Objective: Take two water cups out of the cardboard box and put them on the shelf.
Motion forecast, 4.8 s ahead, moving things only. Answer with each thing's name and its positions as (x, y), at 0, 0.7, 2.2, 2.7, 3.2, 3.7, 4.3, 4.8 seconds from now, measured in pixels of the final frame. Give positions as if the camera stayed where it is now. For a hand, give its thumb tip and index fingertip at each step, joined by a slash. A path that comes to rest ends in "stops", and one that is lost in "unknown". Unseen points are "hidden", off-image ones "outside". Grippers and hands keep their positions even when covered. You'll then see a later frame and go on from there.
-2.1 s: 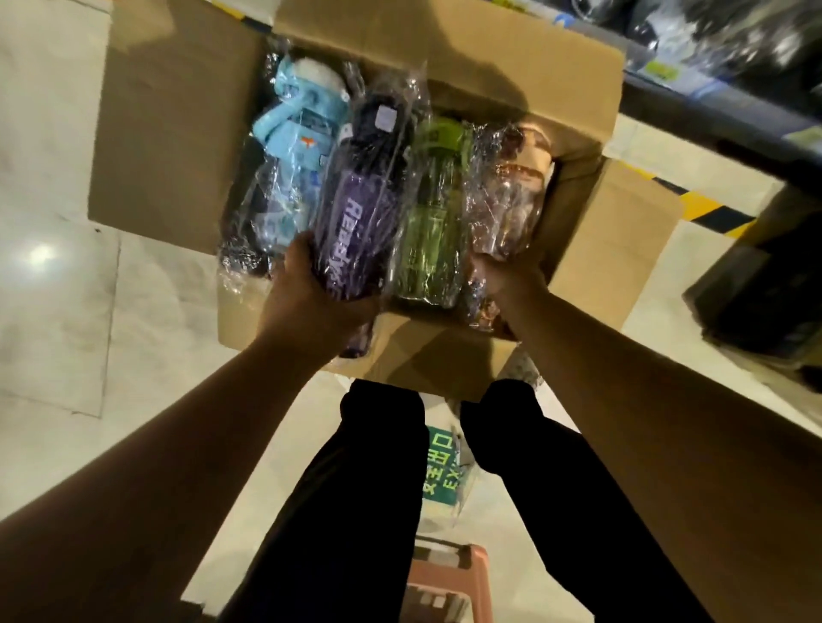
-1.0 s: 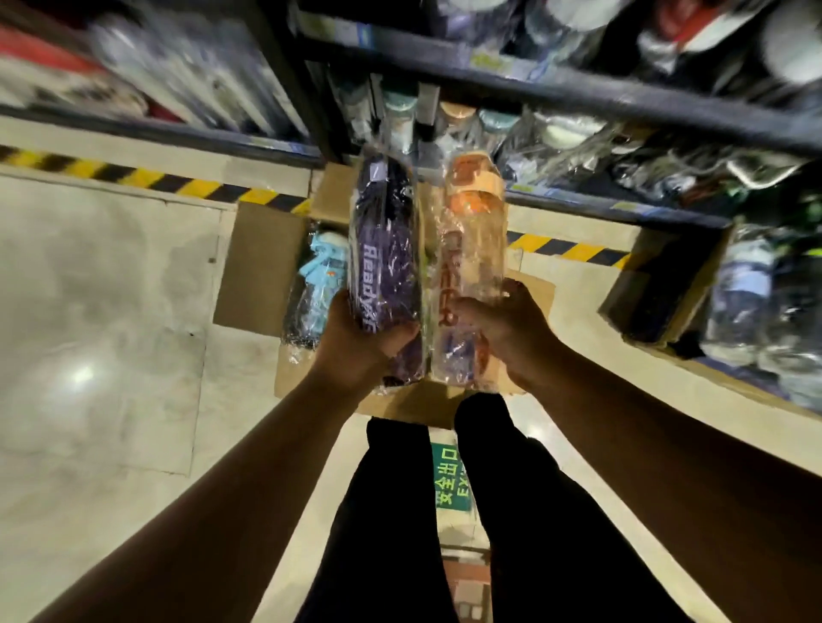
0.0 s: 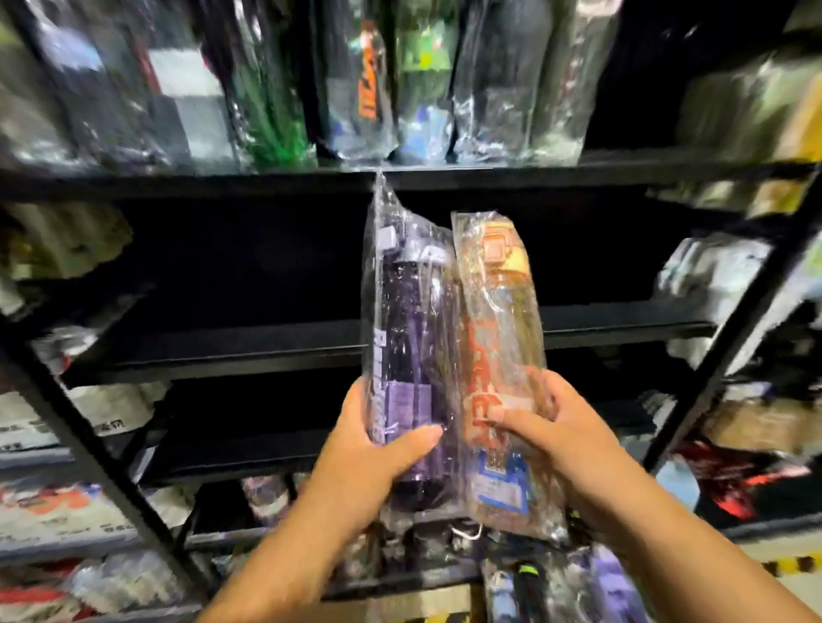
dark purple bottle with white lettering: (414, 362) (659, 60) (736, 45) outside (741, 49) (721, 52) (758, 41) (758, 41)
orange bottle: (506, 372) (771, 55) (653, 39) stops
left hand: (443, 432)/(405, 370) (681, 133)/(610, 101) (706, 134)/(696, 62) (790, 69)/(751, 45) (668, 154)/(648, 149) (662, 157)/(640, 152) (647, 239)/(618, 202) (569, 468)/(508, 427)
right hand: (480, 416)/(496, 373) (741, 83)/(734, 80) (776, 39)/(717, 27) outside/(811, 5) (718, 53)/(765, 30) (691, 61)/(744, 40) (674, 213)/(680, 175) (586, 428)/(565, 381)

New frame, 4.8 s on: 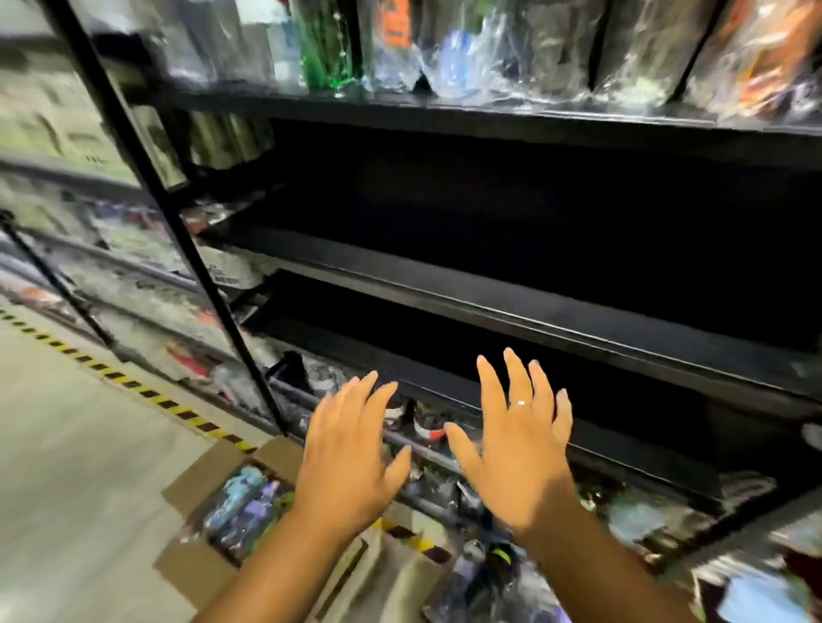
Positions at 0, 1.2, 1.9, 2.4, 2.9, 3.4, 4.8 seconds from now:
clear bottle with light blue lid: (231, 501) (231, 501) (231, 501) (231, 501) (232, 502) (224, 501) (149, 253)
lime green bottle: hidden (269, 532) (269, 532) (269, 532) (269, 528) (238, 509) (129, 262)
left hand: (410, 450)/(391, 389) (122, 501)/(116, 474) (184, 476)/(199, 457) (226, 525)/(218, 497) (233, 524)/(219, 504) (221, 518)/(228, 512) (88, 282)/(177, 245)
right hand: (450, 425)/(486, 378) (187, 469)/(217, 438) (202, 496)/(239, 487) (238, 544)/(276, 538) (240, 548)/(278, 540) (216, 507)/(240, 527) (19, 328)/(176, 276)

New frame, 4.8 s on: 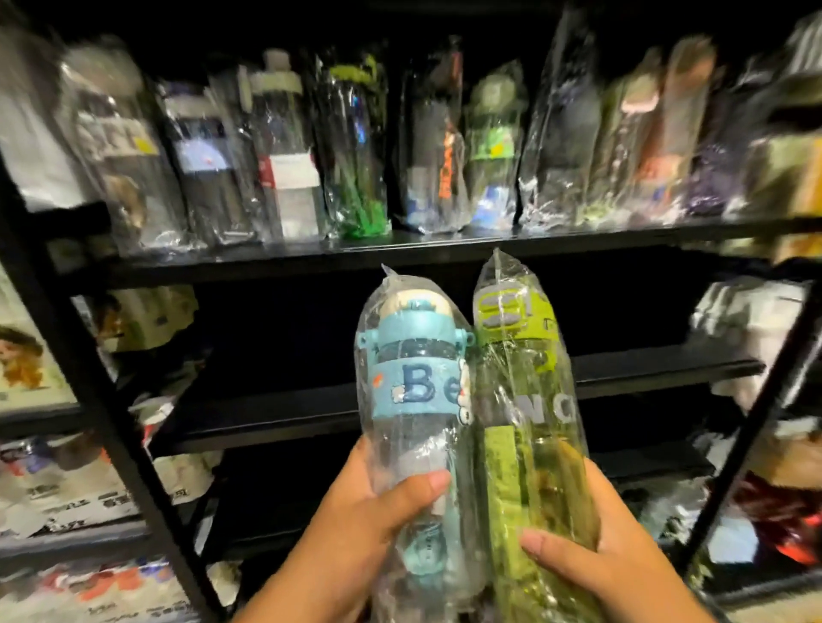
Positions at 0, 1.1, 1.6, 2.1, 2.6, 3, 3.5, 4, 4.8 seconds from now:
clear bottle with light blue lid: (421, 443) (682, 228) (716, 176) (757, 178) (778, 178) (778, 186) (814, 272) (783, 306) (740, 302)
lime green bottle: (533, 443) outside outside (817, 127) (785, 131) (764, 203) stops
left hand: (456, 504)/(426, 422) (708, 235)/(679, 217) (744, 195)/(709, 182) (785, 196)/(736, 174) (807, 198)/(746, 175) (798, 216)/(749, 192) (818, 312)/(765, 276) (763, 325)/(735, 314) (658, 375)/(634, 368)
right hand: (538, 596)/(532, 443) outside (798, 179)/outside (774, 168)/outside (750, 172)/(806, 137) (768, 163)/outside outside (765, 299)/(766, 288) (701, 335)/(741, 315)

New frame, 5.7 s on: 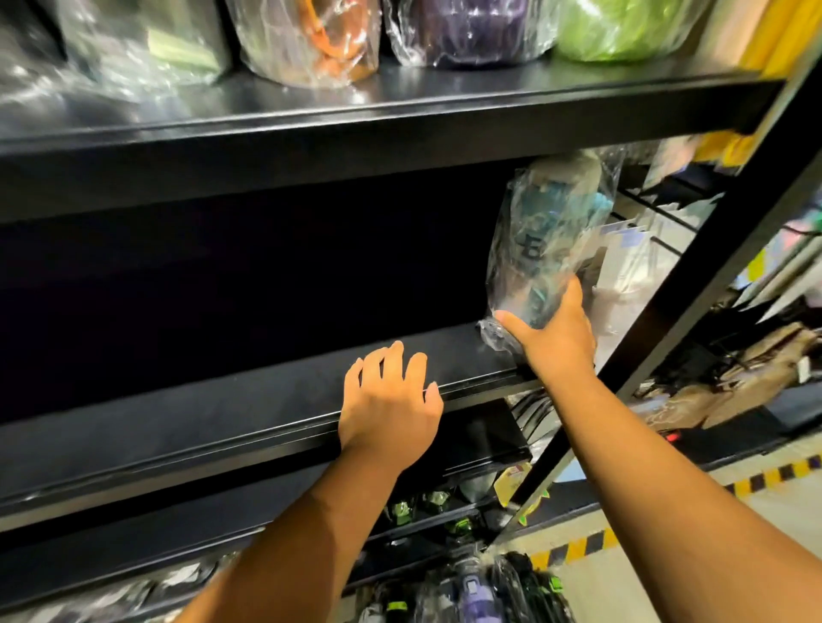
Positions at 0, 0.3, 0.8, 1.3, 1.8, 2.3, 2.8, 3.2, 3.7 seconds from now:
left hand: (423, 392)/(408, 373) (435, 388)/(415, 357) (346, 535)/(338, 471) outside outside unknown
right hand: (499, 311)/(572, 271) (492, 355)/(568, 314) (408, 513)/(444, 458) outside outside outside outside outside outside

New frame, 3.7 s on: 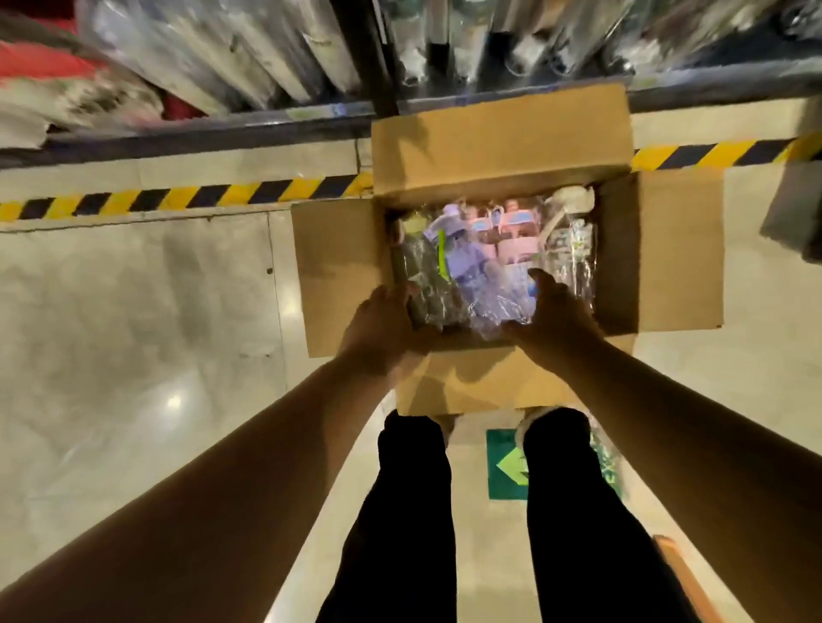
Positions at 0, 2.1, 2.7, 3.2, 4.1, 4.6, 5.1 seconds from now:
clear rabbit bottle with cream lid: (569, 251) (567, 267) hidden hidden hidden hidden hidden
left hand: (451, 325)/(419, 290) (497, 285)/(458, 269) unknown
right hand: (498, 325)/(529, 272) (549, 275)/(561, 288) unknown

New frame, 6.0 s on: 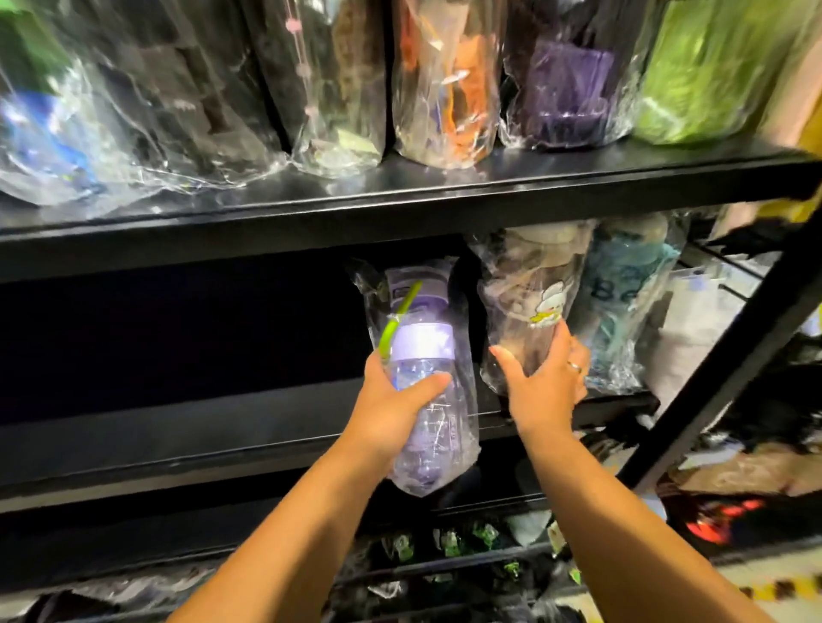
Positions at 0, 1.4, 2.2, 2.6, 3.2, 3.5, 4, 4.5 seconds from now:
lavender bottle with green strap: (424, 372) (434, 308) (434, 310) (434, 310) (434, 310) hidden hidden hidden
clear rabbit bottle with cream lid: (529, 306) (531, 297) (505, 303) (505, 303) (505, 303) hidden hidden hidden
left hand: (450, 375)/(410, 345) (457, 371)/(415, 366) (436, 468)/(401, 421) outside outside outside outside outside
right hand: (493, 345)/(555, 319) (494, 353)/(554, 331) (481, 457)/(520, 413) outside/(499, 591) outside outside outside outside

